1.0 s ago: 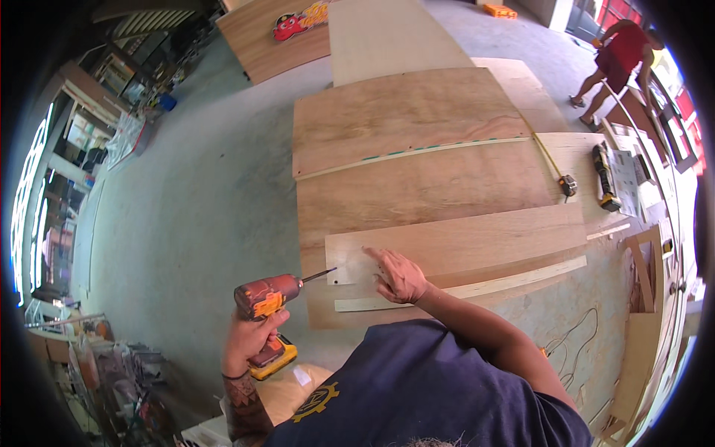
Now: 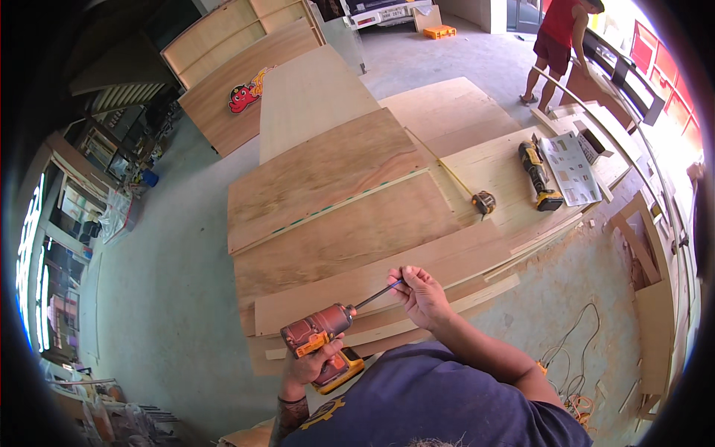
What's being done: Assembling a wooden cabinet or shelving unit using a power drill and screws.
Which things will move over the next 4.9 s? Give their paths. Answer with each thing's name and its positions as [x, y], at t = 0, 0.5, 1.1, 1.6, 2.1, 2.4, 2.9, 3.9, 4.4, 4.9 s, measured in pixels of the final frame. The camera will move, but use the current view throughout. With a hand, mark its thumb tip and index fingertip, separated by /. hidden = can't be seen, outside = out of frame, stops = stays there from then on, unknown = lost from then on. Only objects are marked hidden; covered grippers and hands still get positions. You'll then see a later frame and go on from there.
red and yellow cordless drill: [321, 341] [374, 343] [360, 355] [380, 333] [430, 273] [444, 252] [454, 236] [429, 238] [437, 234] [442, 225]
long narrow plywood panel: [374, 279] [374, 279] [384, 290] [384, 287] [389, 274] [396, 279] [399, 276] [369, 289] [373, 290] [368, 286]
small dark screw: [402, 279] [447, 264] [423, 266] [456, 260] [503, 250] [509, 250] [515, 248] [492, 259] stops
left hand: [339, 341]/[340, 335] [393, 342]/[392, 336] [375, 353]/[373, 343] [398, 344]/[396, 333] [451, 285]/[437, 272] [464, 267]/[447, 254] [474, 254]/[456, 242] [449, 256]/[427, 251] [453, 255]/[437, 237] [456, 247]/[440, 236]
right hand: [409, 268]/[403, 270] [451, 256]/[445, 261] [498, 263]/[500, 249] [497, 265]/[495, 250] [496, 264]/[490, 250] [495, 266]/[490, 251] [495, 267]/[491, 251] [462, 285]/[459, 267] stops

